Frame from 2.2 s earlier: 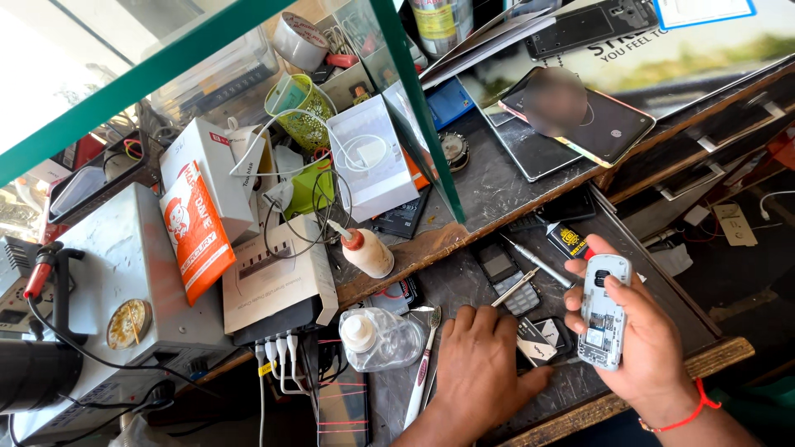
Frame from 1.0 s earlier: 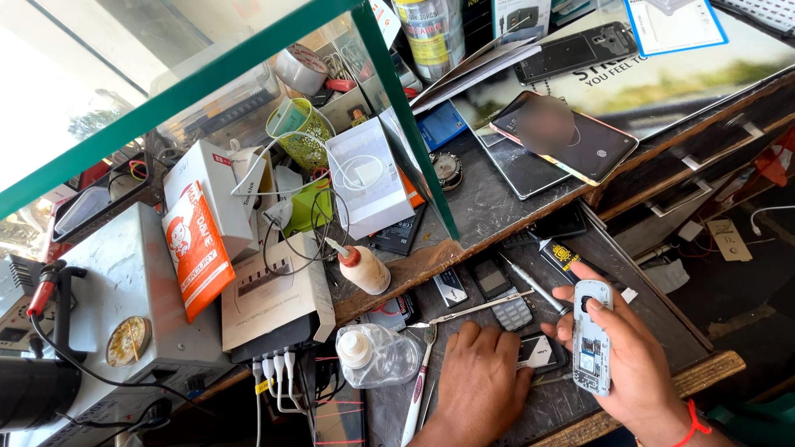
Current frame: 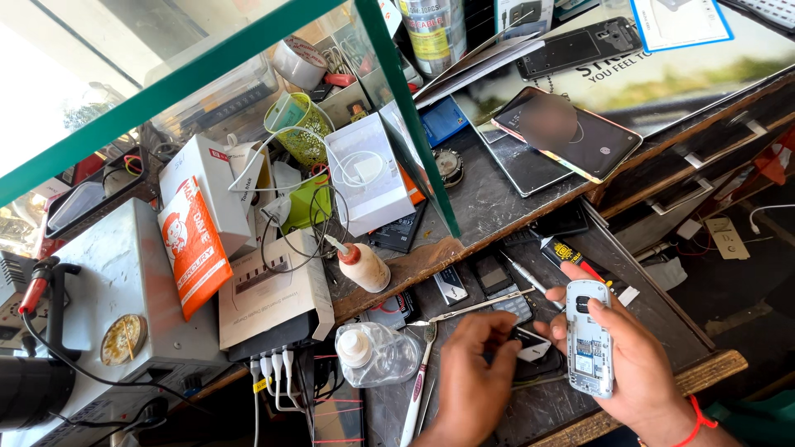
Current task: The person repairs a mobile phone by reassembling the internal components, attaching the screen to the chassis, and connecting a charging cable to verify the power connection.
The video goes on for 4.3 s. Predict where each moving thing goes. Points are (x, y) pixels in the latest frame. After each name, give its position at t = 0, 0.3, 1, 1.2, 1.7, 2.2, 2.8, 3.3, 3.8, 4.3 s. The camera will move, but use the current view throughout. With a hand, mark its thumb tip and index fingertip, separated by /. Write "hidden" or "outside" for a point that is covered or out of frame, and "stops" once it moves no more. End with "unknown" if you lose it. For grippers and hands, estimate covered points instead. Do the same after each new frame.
white keypad phone chassis with blue circuit board: (589, 338) (581, 340) (563, 365) (568, 360) (534, 346) (522, 331) (604, 285) (579, 297) (586, 298) (585, 301)
black and white phone battery: (530, 345) (541, 360) (568, 389) hidden hidden hidden hidden hidden hidden hidden
white charging cable: hidden hidden hidden hidden hidden hidden (586, 366) (556, 350) (554, 357) (556, 349)
left hand: (515, 347)/(510, 324) (519, 351)/(517, 326) (560, 381)/(565, 361) (569, 394)/(575, 365) (550, 380)/(518, 315) (507, 352)/(496, 318) (569, 381)/(566, 375) (549, 368)/(544, 349) (551, 373)/(540, 357) (551, 362)/(553, 363)
right hand: (596, 300)/(565, 267) (591, 301)/(552, 274) (566, 318)/(520, 301) (574, 311)/(528, 295) (567, 325)/(535, 284) (530, 346)/(517, 334) (593, 302)/(595, 278) (582, 305)/(569, 285) (578, 317)/(573, 293) (570, 320)/(569, 289)

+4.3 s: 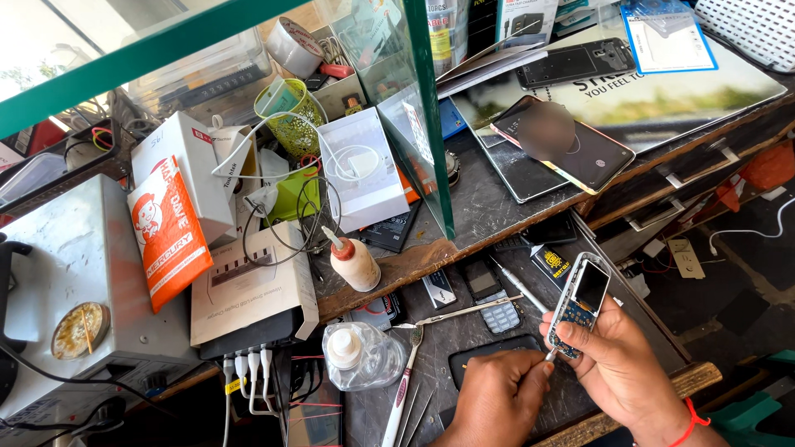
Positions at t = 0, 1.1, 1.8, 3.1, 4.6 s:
white keypad phone chassis with blue circuit board: (578, 308) (573, 308) (552, 312) (566, 298) (577, 303)
white charging cable: (551, 355) (542, 356) (531, 348) (525, 353) (541, 356)
long thin metal pry tool: (462, 312) (462, 312) (462, 312) (462, 312) (484, 294)
left hand: (547, 368)/(548, 368) (539, 365)/(540, 372) (528, 366)/(526, 366) (526, 370)/(518, 353) (456, 354)/(462, 326)
right hand: (564, 326)/(562, 296) (563, 323)/(553, 297) (524, 316)/(522, 285) (557, 320)/(556, 284) (576, 326)/(568, 295)

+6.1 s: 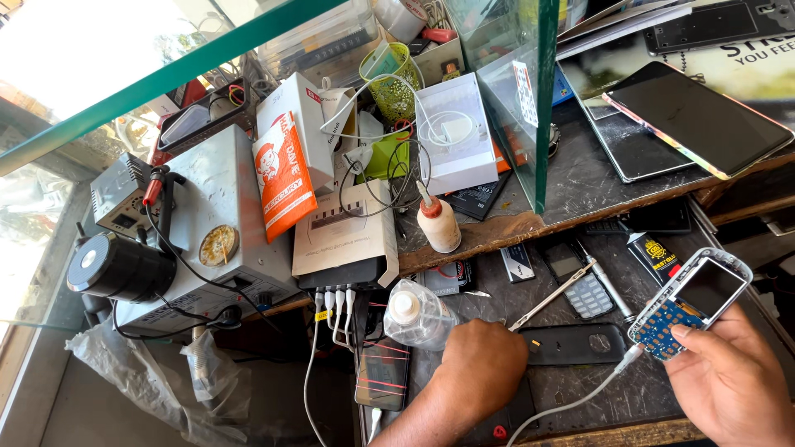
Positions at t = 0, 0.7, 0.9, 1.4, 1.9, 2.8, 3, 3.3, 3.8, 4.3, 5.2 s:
white keypad phone chassis with blue circuit board: (689, 304) (686, 302) (680, 300) (669, 300) (667, 303) (668, 300) (668, 300) (668, 300) (671, 301) (673, 298) (678, 296)
white charging cable: (631, 355) (629, 352) (624, 350) (615, 347) (614, 350) (616, 349) (617, 349) (617, 349) hidden hidden hidden
metal tweezers: hidden hidden hidden (527, 305) (529, 289) (525, 277) (531, 276) (528, 274) (643, 328) stops
left hand: (501, 368)/(500, 366) (520, 329)/(509, 318) (514, 333)/(513, 319) (503, 330)/(507, 320) (507, 321)/(510, 300) (506, 307)/(500, 264) (507, 315)/(508, 264) (511, 317)/(510, 291) (615, 346)/(642, 313) (611, 359)/(647, 321) (616, 359)/(646, 322)
right hand: (684, 331)/(673, 289) (682, 326)/(671, 290) (685, 321)/(663, 288) (719, 302)/(661, 272) (706, 307)/(658, 270) (704, 308)/(657, 271) (702, 308)/(656, 272) (702, 307)/(657, 274) (705, 309)/(657, 287) (703, 312)/(661, 285) (703, 313)/(664, 280)

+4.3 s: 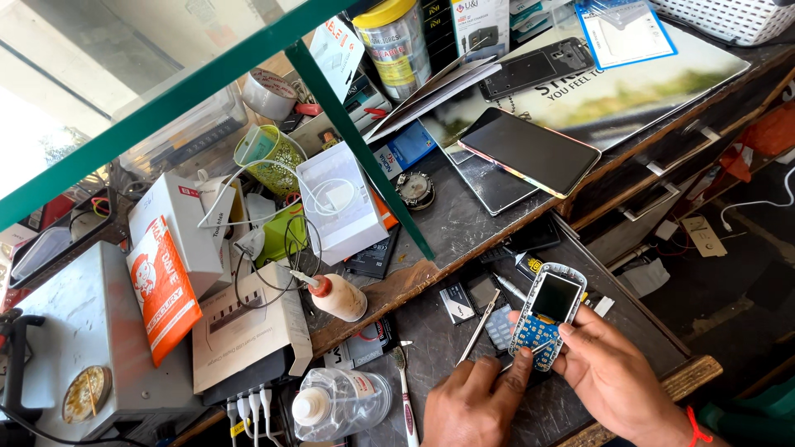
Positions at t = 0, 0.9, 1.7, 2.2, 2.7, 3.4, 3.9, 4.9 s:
right hand: (570, 323)/(538, 305) (570, 325)/(538, 300) (566, 348)/(532, 303) stops

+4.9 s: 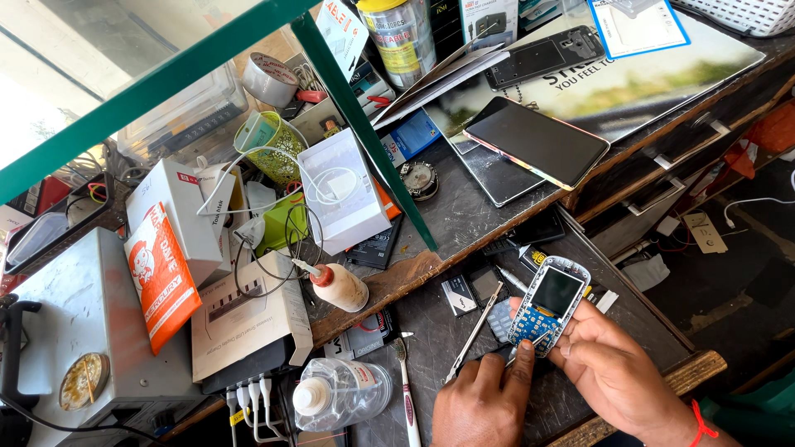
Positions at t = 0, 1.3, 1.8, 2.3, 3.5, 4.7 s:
white keypad phone chassis with blue circuit board: (550, 307) (550, 305) (545, 260) (536, 276) (553, 351) (501, 334)
white charging cable: hidden hidden hidden hidden (520, 410) (487, 398)
metal tweezers: (529, 344) (528, 343) (521, 302) (514, 317) (506, 393) (470, 359)
left hand: (513, 380)/(525, 339) (512, 379)/(525, 338) (500, 351)/(515, 299) (496, 360)/(508, 311) (506, 392)/(502, 379) (493, 370)/(494, 378)
right hand: (569, 341)/(534, 294) (569, 340)/(534, 292) (560, 307)/(529, 259) (552, 320)/(519, 276) (558, 374)/(537, 344) (524, 208)/(543, 152)

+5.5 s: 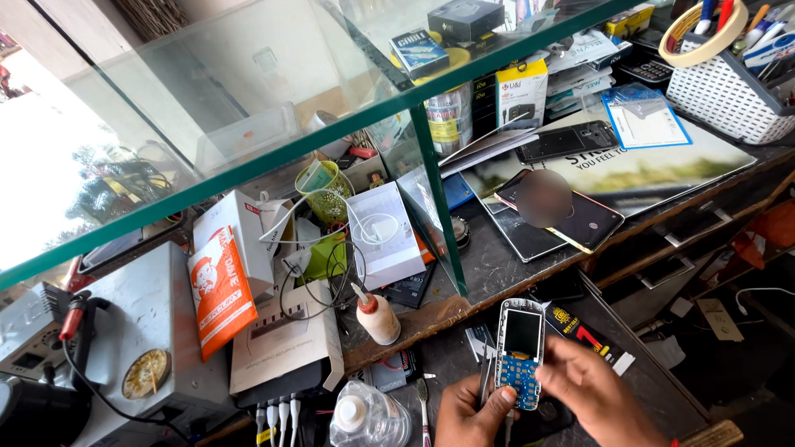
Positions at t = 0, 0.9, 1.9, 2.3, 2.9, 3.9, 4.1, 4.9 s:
white keypad phone chassis with blue circuit board: (519, 354) (550, 356) (582, 358) (583, 361) (591, 379) (611, 384) (612, 384) (607, 390)
white charging cable: (509, 420) hidden hidden hidden hidden (556, 432) (556, 433) hidden
metal tweezers: (486, 377) (534, 380) (553, 397) (553, 396) (525, 418) outside (522, 442) (549, 427)
left hand: (513, 388)/(520, 389) (514, 406)/(532, 370) (538, 416)/(554, 396) (539, 418)/(556, 393) (544, 427)/(546, 411) outside/(552, 399) (532, 416)/(526, 403) outside/(543, 408)
right hand: (541, 368)/(523, 351) (580, 334)/(534, 328) (648, 343)/(579, 325) (629, 354)/(579, 333) (624, 350)/(590, 335) (643, 367)/(611, 349) (644, 366)/(613, 350) (621, 361)/(621, 369)

